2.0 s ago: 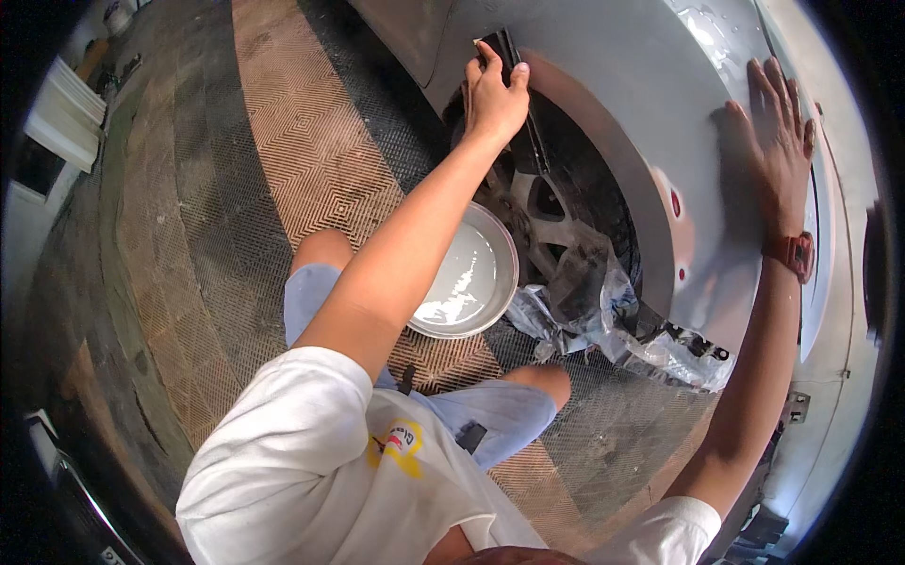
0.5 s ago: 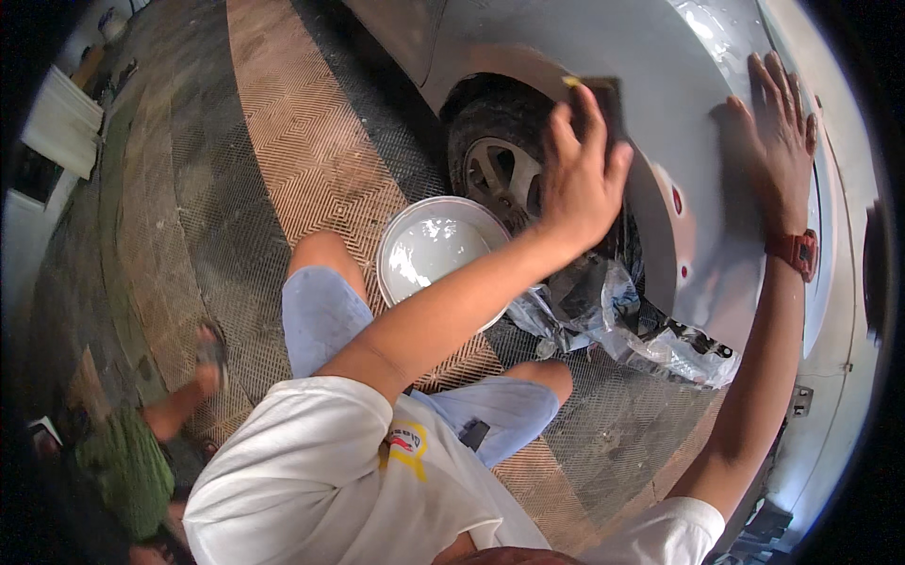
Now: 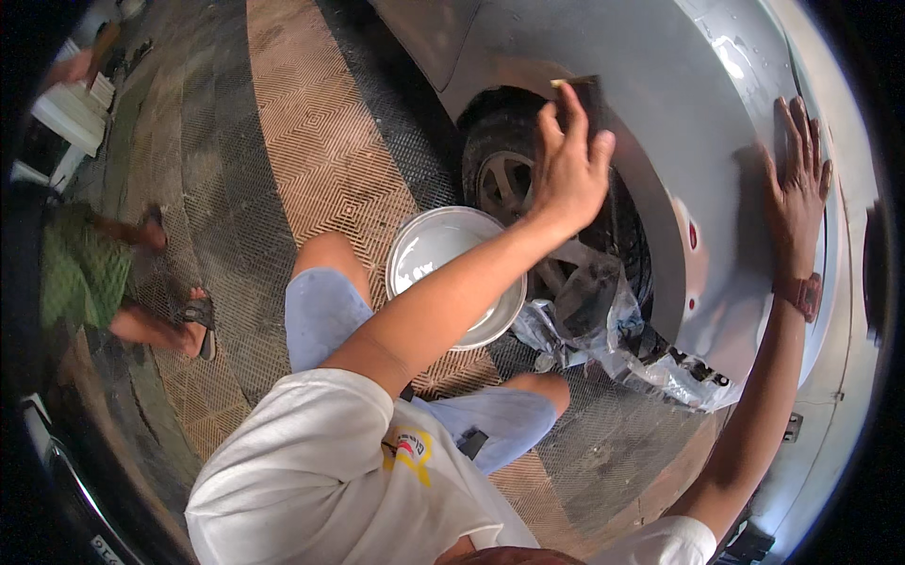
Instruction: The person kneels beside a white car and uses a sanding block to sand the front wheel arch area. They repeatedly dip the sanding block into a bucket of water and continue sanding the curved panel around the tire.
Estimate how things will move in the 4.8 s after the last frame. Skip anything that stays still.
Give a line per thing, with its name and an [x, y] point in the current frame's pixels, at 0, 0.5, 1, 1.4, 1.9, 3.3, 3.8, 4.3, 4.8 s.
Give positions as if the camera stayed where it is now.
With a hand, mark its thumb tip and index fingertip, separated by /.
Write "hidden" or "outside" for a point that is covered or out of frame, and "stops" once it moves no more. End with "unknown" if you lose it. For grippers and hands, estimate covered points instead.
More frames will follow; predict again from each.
long black sanding block: [594, 148] [542, 114] [511, 101] [528, 101] [573, 123] [632, 235] [595, 160] [547, 118] [515, 100]
left hand: [606, 134]/[552, 88] [535, 82]/[489, 70] [492, 67]/[463, 73] [516, 68]/[471, 61] [580, 89]/[527, 54] [657, 244]/[626, 172] [611, 147]/[560, 90] [546, 85]/[497, 61] [498, 64]/[464, 67]

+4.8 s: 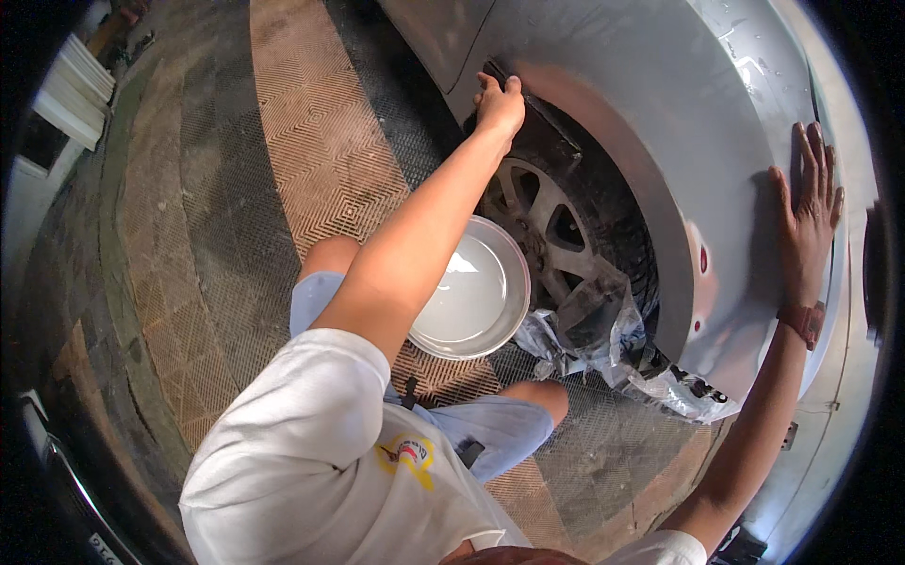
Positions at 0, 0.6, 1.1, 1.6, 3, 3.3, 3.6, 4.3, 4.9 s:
long black sanding block: [532, 110] [596, 154] [573, 137] [538, 108] [585, 147] [547, 108] [543, 113] [553, 124] [556, 136]
left hand: [516, 73]/[481, 73] [588, 123]/[534, 89] [572, 106]/[523, 72] [524, 73]/[480, 65] [579, 112]/[525, 77] [540, 83]/[496, 72] [528, 80]/[485, 64] [538, 96]/[493, 80] [552, 104]/[507, 75]

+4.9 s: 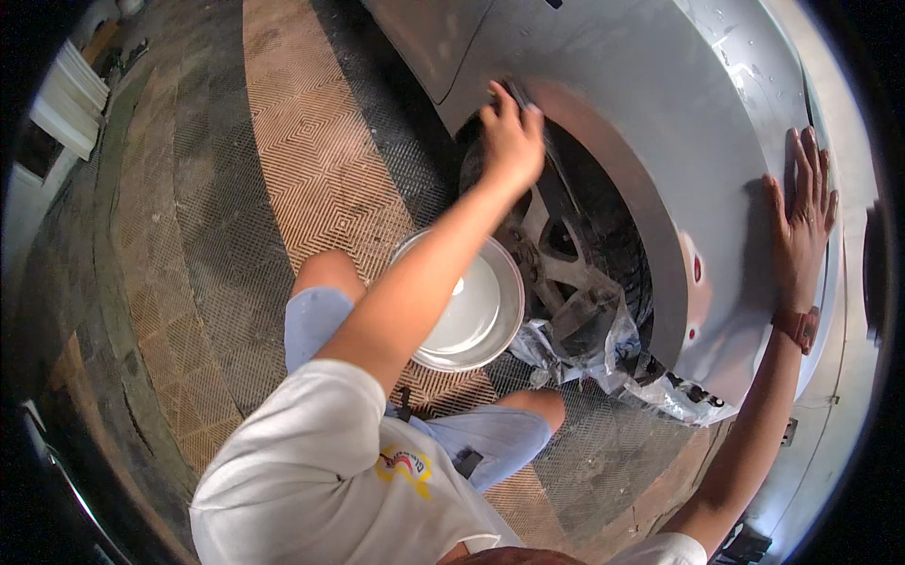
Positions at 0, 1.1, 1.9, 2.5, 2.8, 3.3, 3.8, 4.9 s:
long black sanding block: [542, 144] [610, 186] [588, 161] [556, 151] [562, 147] [458, 247] [449, 256] [471, 280]
left hand: [537, 112]/[491, 84] [623, 167]/[577, 102] [582, 127]/[534, 82] [549, 120]/[500, 86] [552, 114]/[505, 80] [459, 271]/[463, 217] [436, 280]/[451, 237] [450, 303]/[477, 264]

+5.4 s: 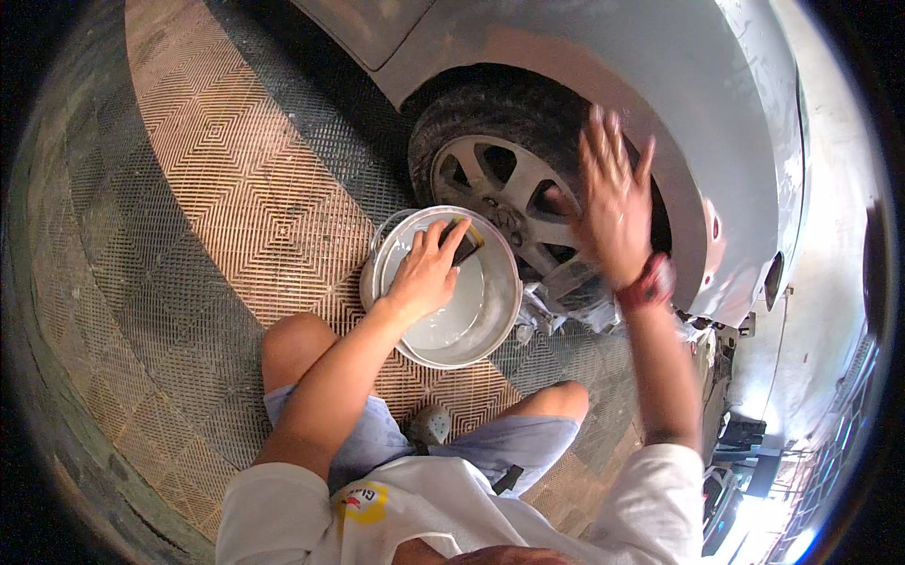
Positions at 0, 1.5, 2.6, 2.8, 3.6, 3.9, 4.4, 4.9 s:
long black sanding block: [460, 244] [434, 203] [543, 104] [593, 121] [521, 91] [552, 108] [597, 152] [520, 94]
left hand: [454, 270]/[464, 219] [452, 220]/[411, 172] [549, 69]/[486, 38] [605, 90]/[546, 50] [505, 44]/[451, 34] [548, 74]/[489, 49] [610, 122]/[553, 72] [501, 52]/[448, 47]
right hand: [560, 188]/[583, 128] [492, 220]/[488, 241] [768, 96]/[776, 58] [782, 102]/[791, 65] [768, 93]/[776, 58] stops

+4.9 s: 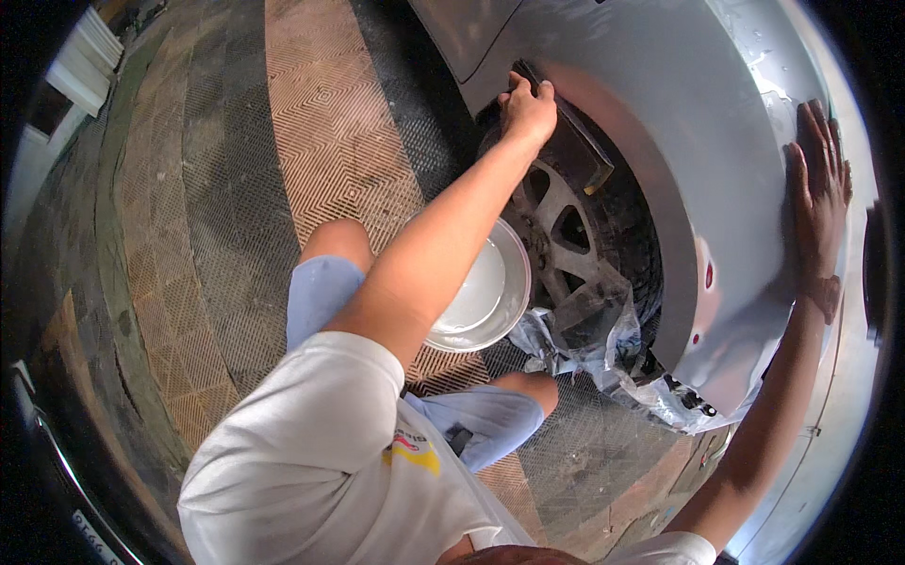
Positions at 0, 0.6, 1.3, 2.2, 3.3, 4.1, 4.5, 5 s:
long black sanding block: [563, 124] [601, 161] [614, 154] [581, 151] [598, 163] [582, 150] [579, 141] [562, 115]
left hand: [547, 83]/[511, 74] [598, 126]/[553, 88] [622, 124]/[572, 76] [582, 116]/[541, 78] [601, 131]/[560, 83] [585, 120]/[543, 76] [586, 108]/[548, 65] [559, 78]/[517, 50]

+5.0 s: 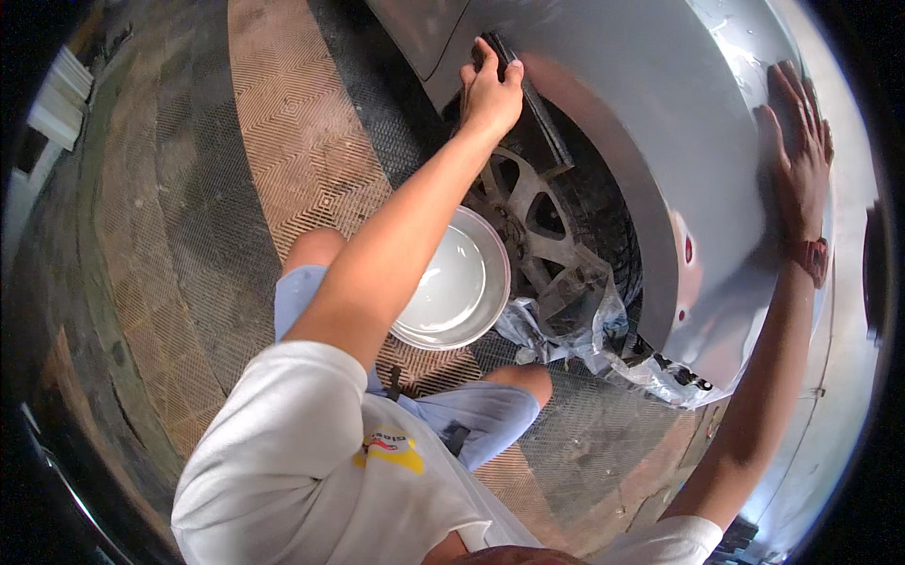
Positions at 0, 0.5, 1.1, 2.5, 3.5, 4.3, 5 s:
long black sanding block: [527, 103] [593, 148] [625, 227] [558, 120] [571, 153] [570, 142] [585, 153]
left hand: [521, 65]/[477, 42] [600, 114]/[555, 59] [642, 221]/[638, 149] [552, 74]/[500, 43] [568, 116]/[519, 75] [559, 102]/[508, 67] [599, 117]/[547, 60]
right hand: [769, 108]/[777, 69] [769, 105]/[784, 66] [767, 112]/[787, 88] [768, 106]/[777, 65] [776, 115]/[784, 75] stops

